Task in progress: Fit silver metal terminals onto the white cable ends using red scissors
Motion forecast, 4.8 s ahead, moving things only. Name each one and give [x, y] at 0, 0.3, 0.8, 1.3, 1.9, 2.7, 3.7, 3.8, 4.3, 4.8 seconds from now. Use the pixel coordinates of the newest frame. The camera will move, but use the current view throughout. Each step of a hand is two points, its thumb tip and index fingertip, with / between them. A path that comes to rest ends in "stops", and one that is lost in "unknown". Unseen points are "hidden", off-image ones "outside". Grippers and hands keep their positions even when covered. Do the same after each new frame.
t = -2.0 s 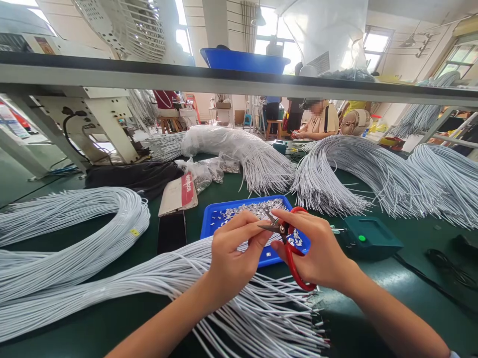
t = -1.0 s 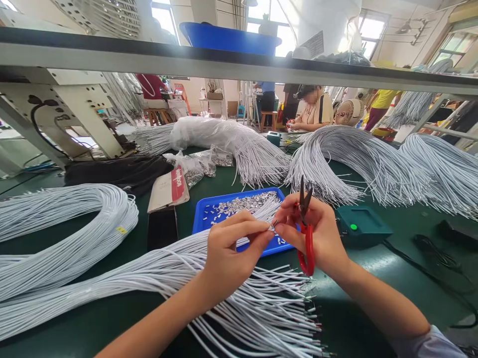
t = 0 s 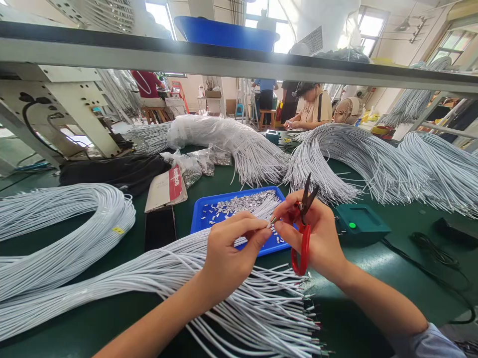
red-handled scissors: [302, 225] [304, 228] [301, 225] [304, 224] [307, 224] [307, 233] [311, 222] [312, 227] [279, 206] [295, 190]
white cable: [268, 227] [269, 228] [273, 229] [274, 231] [274, 231] [254, 252] [272, 242] [273, 244] [283, 245] [308, 274]
left hand: [270, 230]/[273, 236] [270, 231]/[272, 235] [267, 234]/[274, 233] [272, 236]/[278, 238] [271, 234]/[279, 240] [265, 226]/[268, 233] [277, 234]/[271, 258] [280, 235]/[270, 260] [287, 252]/[287, 254] [310, 281]/[309, 282]
right hand: [275, 225]/[284, 213] [272, 232]/[283, 217] [281, 236]/[285, 219] [280, 236]/[289, 218] [281, 237]/[292, 220] [277, 226]/[287, 220] [278, 245]/[287, 220] [278, 244]/[287, 222] [276, 203]/[272, 197] [280, 182]/[283, 180]

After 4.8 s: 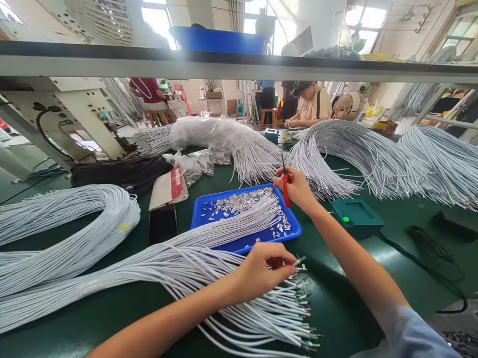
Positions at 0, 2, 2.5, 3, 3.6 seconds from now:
red-handled scissors: [285, 185] hidden hidden hidden [315, 202]
white cable: hidden hidden hidden [267, 214] [258, 230]
left hand: [296, 269]/[297, 270] [250, 235]/[256, 241] [252, 234]/[255, 232] [256, 216]/[258, 220] [261, 224]/[260, 244]

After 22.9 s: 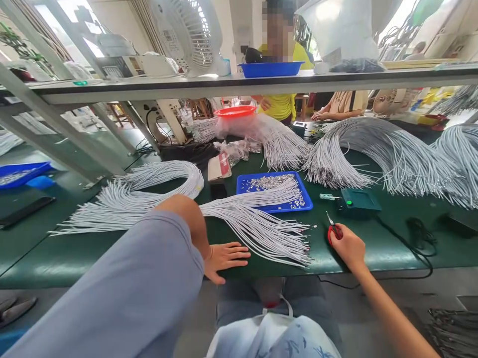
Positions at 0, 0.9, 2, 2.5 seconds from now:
left hand: [230, 280]/[247, 268] [222, 259]/[230, 246] [223, 173]/[218, 170] [216, 172]/[212, 170]

